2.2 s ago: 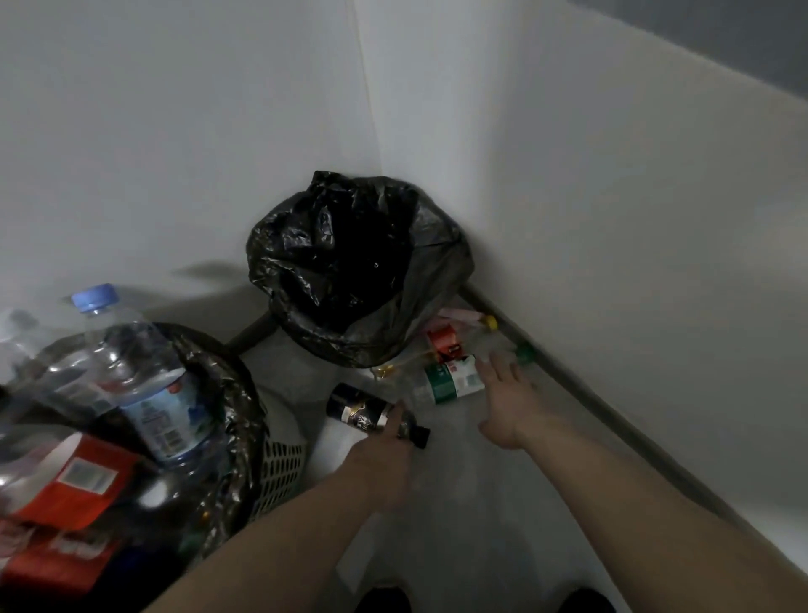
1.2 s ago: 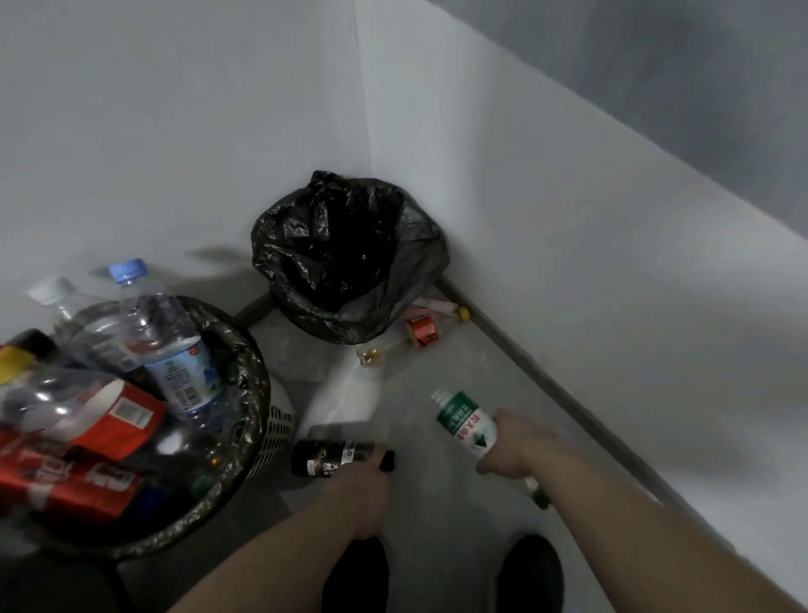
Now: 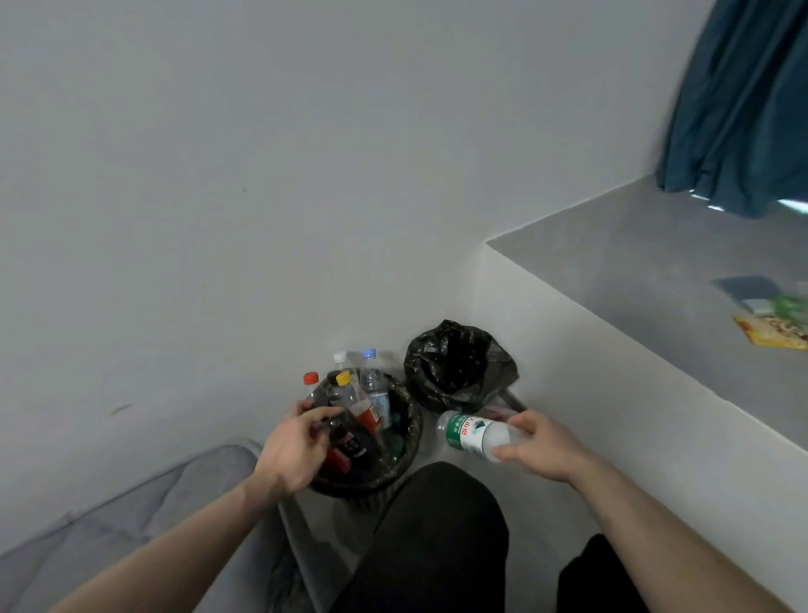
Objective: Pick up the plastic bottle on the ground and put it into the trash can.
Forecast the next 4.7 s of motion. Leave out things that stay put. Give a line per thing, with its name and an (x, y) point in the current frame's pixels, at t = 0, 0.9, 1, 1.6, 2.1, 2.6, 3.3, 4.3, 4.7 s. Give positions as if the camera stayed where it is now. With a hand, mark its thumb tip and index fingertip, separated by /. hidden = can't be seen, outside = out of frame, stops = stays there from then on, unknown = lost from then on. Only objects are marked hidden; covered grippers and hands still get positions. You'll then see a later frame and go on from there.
green-capped water bottle: (480, 435) (411, 398) (409, 395) (383, 389) (394, 387) stops
left hand: (326, 429)/(343, 412) (338, 460)/(341, 404) (342, 463)/(339, 409) (344, 469)/(337, 421) (344, 466)/(336, 419) (343, 465)/(335, 418) (345, 460)/(341, 418) (502, 480)/(509, 470) (508, 453)/(508, 442)
right hand: (495, 457)/(505, 432) (408, 397)/(426, 369) (403, 389)/(422, 365) (382, 401)/(395, 369) (402, 409)/(405, 383) (392, 410)/(405, 384) (418, 422)/(432, 392) (605, 500)/(609, 469) (562, 447)/(561, 422)

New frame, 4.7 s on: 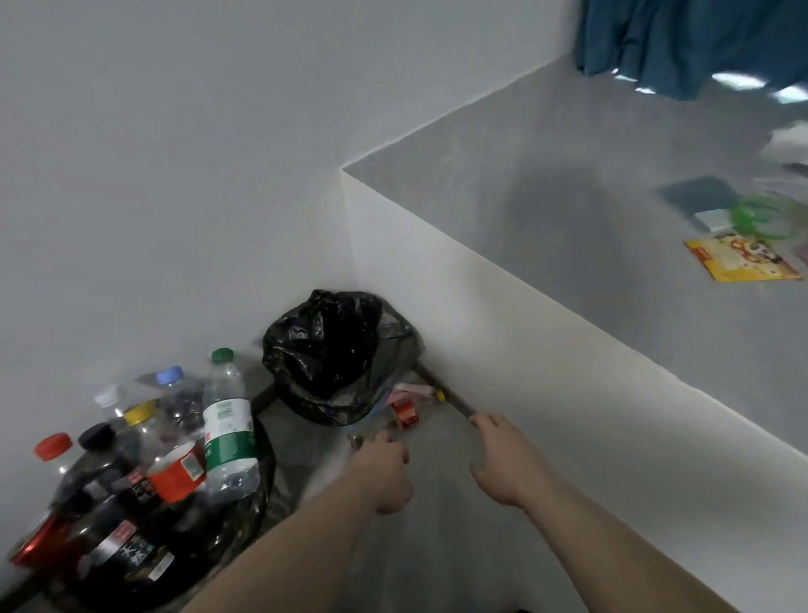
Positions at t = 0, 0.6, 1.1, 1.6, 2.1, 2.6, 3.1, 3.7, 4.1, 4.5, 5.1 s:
green-capped water bottle: (229, 430) (229, 430) (229, 430) (229, 430) (229, 430) (229, 430) (229, 430) (229, 430) (229, 430) (308, 517) (110, 400)
yellow-capped bottle with red label: (400, 415) (407, 447) (402, 479) (200, 509) (93, 494) (128, 495) (109, 491) stops
flat pink paper box: (412, 391) (423, 396) (436, 403) (318, 348) (113, 366) (135, 380) (125, 387) (158, 373) (158, 373) hidden hidden
left hand: (402, 482)/(405, 457) (395, 454)/(388, 452) (368, 522)/(375, 509) (205, 572)/(177, 548) (132, 517)/(87, 527) (167, 510)/(104, 521) (146, 512)/(74, 516) (111, 584)/(48, 563) outside outside outside
right hand: (472, 462)/(471, 420) (405, 412)/(407, 396) (447, 429)/(454, 428) (345, 389)/(359, 401) (164, 399)/(169, 402) (169, 405)/(176, 407) (167, 425)/(170, 419) (265, 451)/(272, 435) (308, 486)/(325, 454) (323, 522)/(332, 509) (175, 458)/(195, 413)

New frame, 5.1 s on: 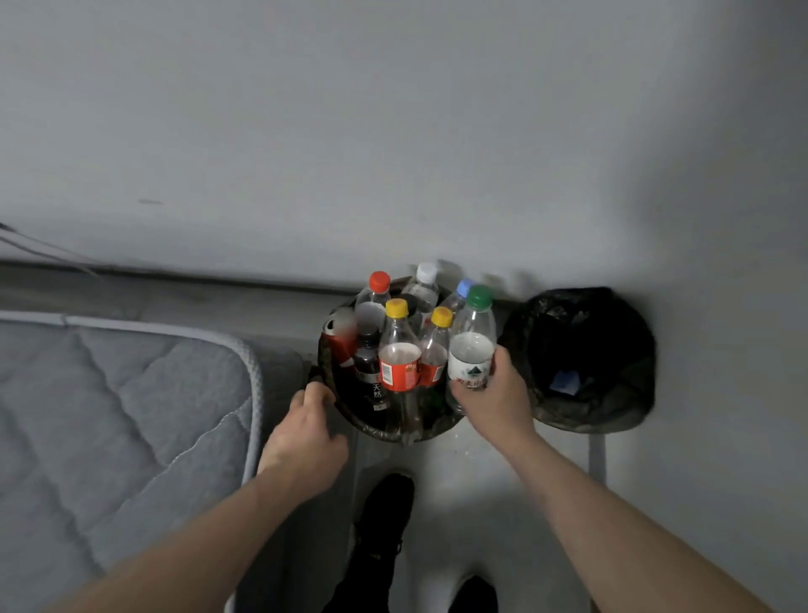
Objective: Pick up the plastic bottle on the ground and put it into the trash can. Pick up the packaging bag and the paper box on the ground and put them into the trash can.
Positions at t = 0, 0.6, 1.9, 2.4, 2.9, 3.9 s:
green-capped water bottle: (471, 353) (472, 360) outside hidden hidden hidden

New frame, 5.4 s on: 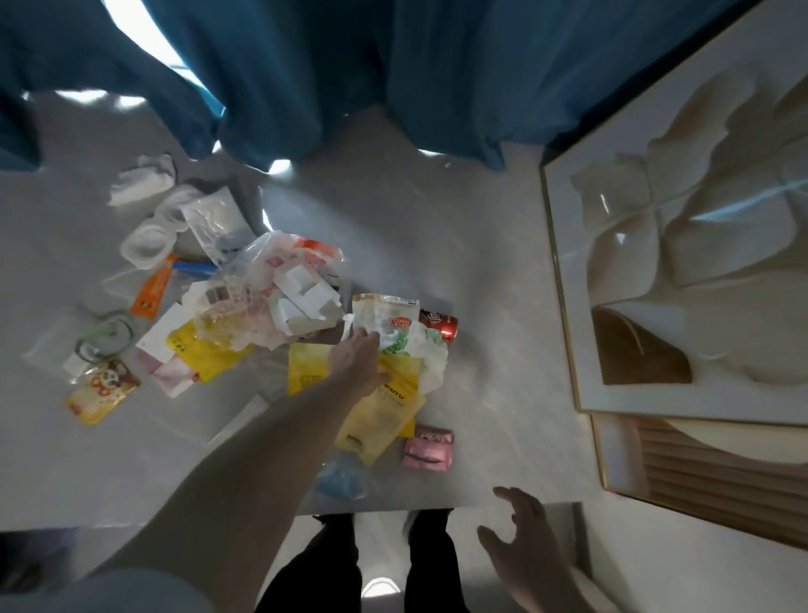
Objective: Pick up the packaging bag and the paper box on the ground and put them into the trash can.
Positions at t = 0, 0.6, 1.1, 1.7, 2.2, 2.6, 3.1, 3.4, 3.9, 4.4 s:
yellow packaging bags: (366, 394) (357, 408) (331, 409) (340, 433) (333, 451) (267, 500) outside outside hidden hidden
pink packet and clear bluish bag: (428, 449) (428, 449) (437, 444) (431, 449) (444, 445) (487, 451) outside hidden hidden hidden
left hand: (393, 376)/(375, 346) (384, 387)/(373, 376) (318, 392)/(301, 391) (313, 426)/(301, 428) (299, 432)/(282, 445) (195, 490)/(161, 511) outside unknown
right hand: (479, 537)/(490, 496) (351, 456)/(344, 471) (430, 441)/(463, 442) (436, 443)/(457, 444) (440, 440)/(452, 460) (498, 455)/(504, 480) outside unknown

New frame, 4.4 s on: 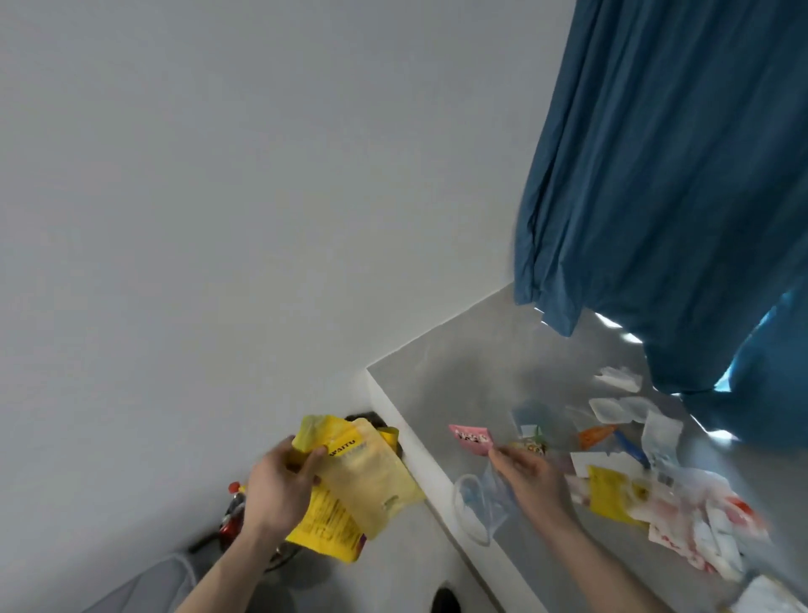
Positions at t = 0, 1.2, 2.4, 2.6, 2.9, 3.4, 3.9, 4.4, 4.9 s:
yellow packaging bags: (350, 483) (352, 428) (356, 439) (356, 439) (354, 434) (366, 432) (363, 441) stops
pink packet and clear bluish bag: (472, 441) (373, 408) (366, 424) (371, 426) (366, 435) (366, 435) (366, 435) (366, 435) hidden
left hand: (323, 449)/(318, 460) (335, 403)/(333, 410) (333, 438)/(340, 435) (337, 444)/(344, 436) (335, 448)/(343, 434) (347, 442)/(352, 435) (343, 456)/(350, 451) (305, 435)/(325, 414) (307, 358)/(328, 330)
right hand: (490, 455)/(488, 459) (380, 423)/(383, 427) (373, 430)/(374, 437) (360, 441)/(369, 429) (361, 468)/(370, 454) (370, 475)/(383, 462) (372, 483)/(385, 469) (363, 468)/(381, 445) (397, 462)/(433, 436)

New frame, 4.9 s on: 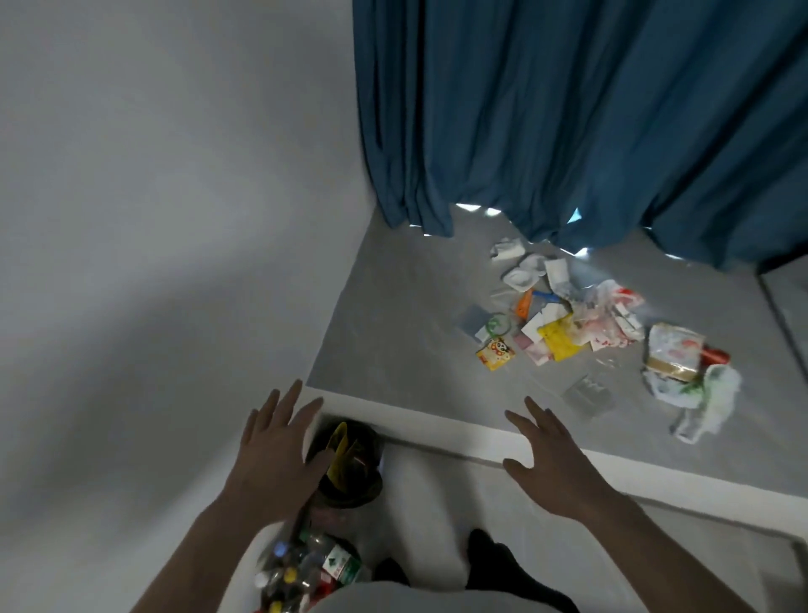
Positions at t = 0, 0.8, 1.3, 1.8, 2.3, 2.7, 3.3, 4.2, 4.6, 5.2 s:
white and green plastic bag: (702, 398) (702, 398) (702, 398) (702, 398) (702, 398) (702, 398) (698, 396) (730, 377) (694, 374) (780, 407)
red soda can: (715, 356) (715, 356) (715, 356) (715, 356) (715, 356) (715, 356) (715, 356) (715, 356) (737, 363) (778, 375)
clear plastic wrapper: (588, 396) (588, 396) (588, 396) (588, 396) (588, 396) (588, 396) (593, 393) (662, 382) (661, 390) (683, 398)
left hand: (331, 443)/(319, 391) (679, 493)/(657, 425) (737, 438)/(707, 377) (772, 361)/(748, 320) (766, 355)/(721, 324) (760, 383)/(719, 356) (631, 393)/(604, 376) (678, 359)/(662, 354) (667, 366)/(664, 369) (707, 374)/(707, 380)
right hand: (504, 459)/(507, 408) outside outside outside outside outside/(800, 384) (703, 395)/(729, 382) (746, 376)/(751, 368) (700, 363)/(707, 363) (795, 401)/(802, 408)

